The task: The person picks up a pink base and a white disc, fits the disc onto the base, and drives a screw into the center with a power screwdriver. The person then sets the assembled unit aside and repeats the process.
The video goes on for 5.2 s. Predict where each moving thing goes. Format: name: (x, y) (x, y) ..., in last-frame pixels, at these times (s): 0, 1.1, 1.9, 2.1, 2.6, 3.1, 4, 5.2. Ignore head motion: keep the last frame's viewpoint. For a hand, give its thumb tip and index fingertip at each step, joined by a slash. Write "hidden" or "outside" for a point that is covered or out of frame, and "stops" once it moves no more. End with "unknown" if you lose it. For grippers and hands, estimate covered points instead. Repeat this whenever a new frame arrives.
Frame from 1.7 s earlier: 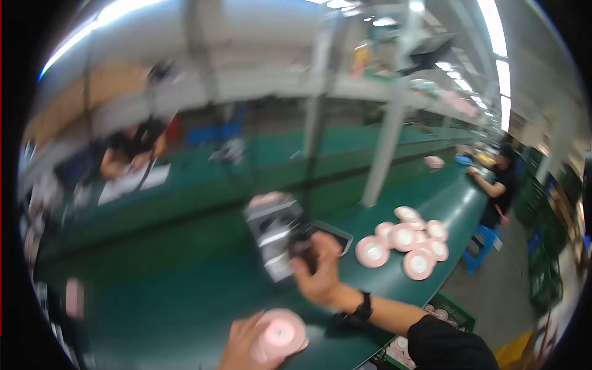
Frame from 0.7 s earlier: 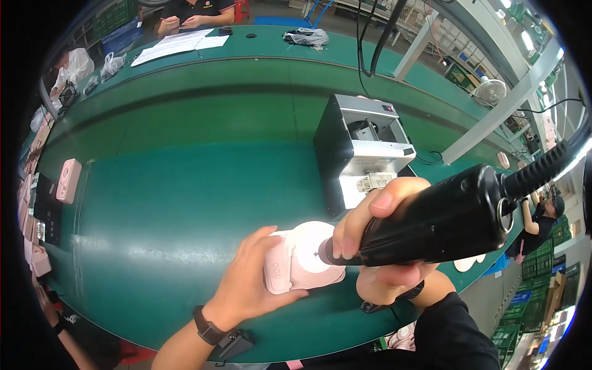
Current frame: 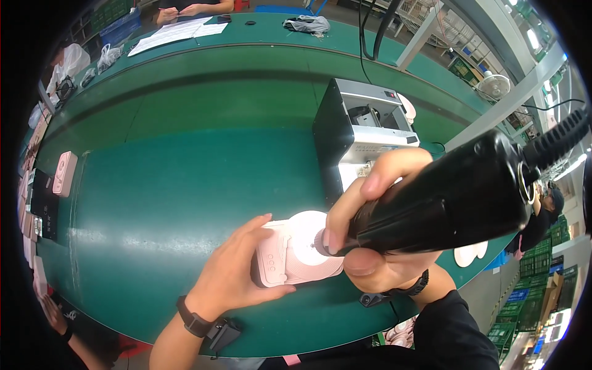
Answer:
black power screwdriver: (435, 205) (431, 210) (429, 209) (431, 208) (422, 207) (426, 204) (432, 208) (411, 214)
left hand: (289, 288)/(271, 230) (287, 285)/(269, 236) (285, 286)/(271, 236) (287, 286)/(272, 236) (287, 286)/(279, 242) (279, 279)/(273, 239) (278, 275)/(273, 246) (281, 276)/(270, 241)
right hand: (343, 300)/(380, 171) (313, 282)/(361, 143) (318, 284)/(362, 159) (320, 284)/(363, 163) (307, 286)/(347, 170) (326, 284)/(358, 181) (327, 282)/(363, 192) (348, 261)/(394, 180)

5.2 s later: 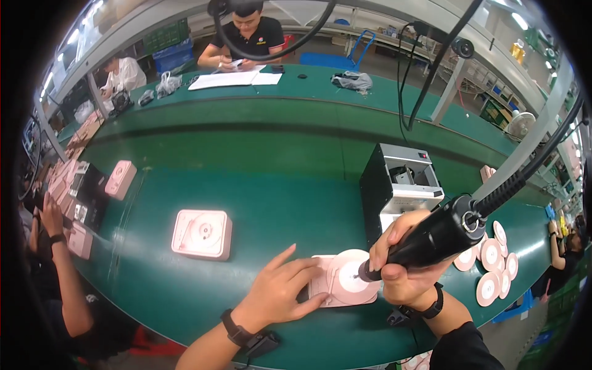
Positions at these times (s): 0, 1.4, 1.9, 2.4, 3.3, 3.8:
black power screwdriver: (427, 242) (432, 246) (385, 252) (401, 257) (433, 267) (435, 257)
left hand: (325, 300)/(321, 270) (333, 311)/(324, 275) (322, 310)/(319, 281) (357, 285)/(349, 258) (332, 310)/(322, 260) (334, 313)/(328, 261)
right hand: (386, 270)/(419, 222) (353, 272)/(391, 228) (344, 287)/(409, 229) (315, 288)/(369, 215) (363, 319)/(386, 255) (380, 292)/(415, 246)

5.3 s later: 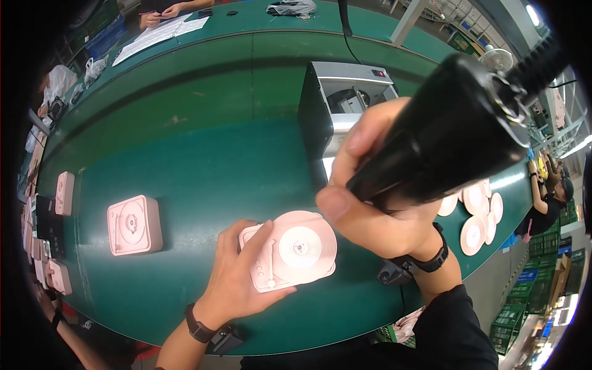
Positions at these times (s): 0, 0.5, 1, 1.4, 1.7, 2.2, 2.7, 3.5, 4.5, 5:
black power screwdriver: (435, 143) (493, 180) (497, 207) (468, 252) (443, 247) (417, 229) (417, 221) (425, 233) (497, 194) (540, 157)
right hand: (324, 197)/(376, 137) (425, 239)/(457, 137) (360, 326)/(422, 139) (312, 350)/(387, 202) (280, 311)/(354, 177) (273, 280)/(339, 177) (281, 264)/(342, 193) (311, 258)/(400, 182) (578, 219)/(585, 165) unknown

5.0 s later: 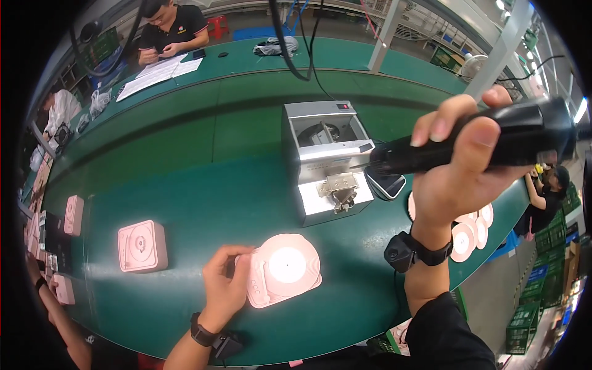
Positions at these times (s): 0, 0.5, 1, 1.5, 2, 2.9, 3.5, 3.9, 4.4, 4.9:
black power screwdriver: (467, 143) (448, 124) (344, 121) (346, 115) (442, 137) (402, 127) (407, 126) (416, 173) (375, 259) (380, 250)
pink turntable base with disc: (281, 270) (293, 262) (296, 262) (300, 274) (301, 273) stops
left hand: (247, 255)/(249, 250) (261, 244)/(263, 239) (264, 244)/(268, 238) (269, 253)/(273, 248) (269, 251)/(272, 247) (270, 258)/(273, 239) (268, 260)/(275, 243) (271, 261)/(284, 247) (273, 261)/(290, 247) (273, 260)/(287, 243)
right hand: (486, 125)/(526, 107) (402, 129)/(483, 86) (306, 166)/(359, 74) (307, 167)/(350, 78) (372, 153)/(422, 86) (343, 122)/(379, 86) (354, 130)/(372, 110) (367, 175)/(389, 145) (348, 288)/(382, 232) (356, 280)/(390, 220)

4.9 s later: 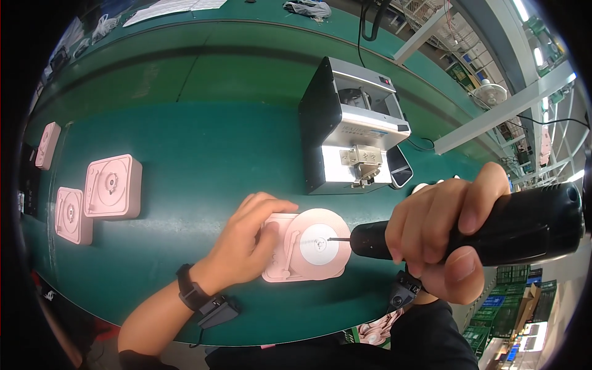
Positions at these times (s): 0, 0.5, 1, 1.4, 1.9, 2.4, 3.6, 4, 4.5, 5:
black power screwdriver: (472, 233) (463, 234) (460, 236) (460, 236) (455, 232) (452, 228) (477, 226) (463, 228) (455, 227) (459, 230)
right hand: (458, 263)/(471, 205) (425, 280)/(458, 213) (403, 286)/(444, 220) (395, 284)/(438, 221) (386, 279)/(432, 217) (378, 273)/(421, 212) (427, 284)/(468, 211) (400, 272)/(447, 207) (378, 272)/(421, 213) (409, 269)/(441, 208)

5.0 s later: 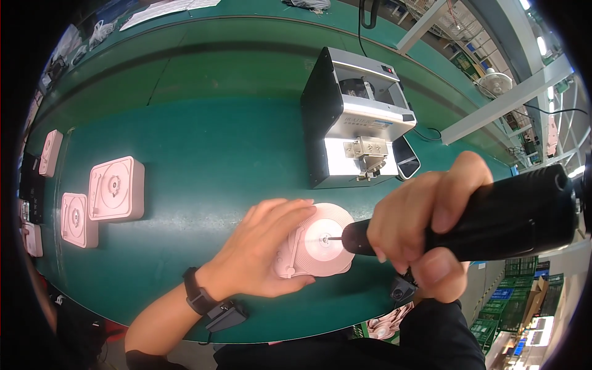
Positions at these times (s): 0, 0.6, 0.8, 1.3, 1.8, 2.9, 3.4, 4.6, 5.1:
black power screwdriver: (467, 225) (439, 127) (433, 142) (452, 178) stops
pink turntable base with disc: (312, 241) (313, 241) (313, 241) (294, 229) (291, 228) (285, 228) (281, 234) (287, 237) (289, 236)
right hand: (414, 268)/(448, 201) (378, 144)/(395, 123) (379, 181)/(398, 161) (324, 243)/(331, 211) (312, 264)/(319, 199) (265, 347)/(266, 331) (253, 326)/(256, 314) (257, 328)/(267, 314) (257, 326)/(270, 312)

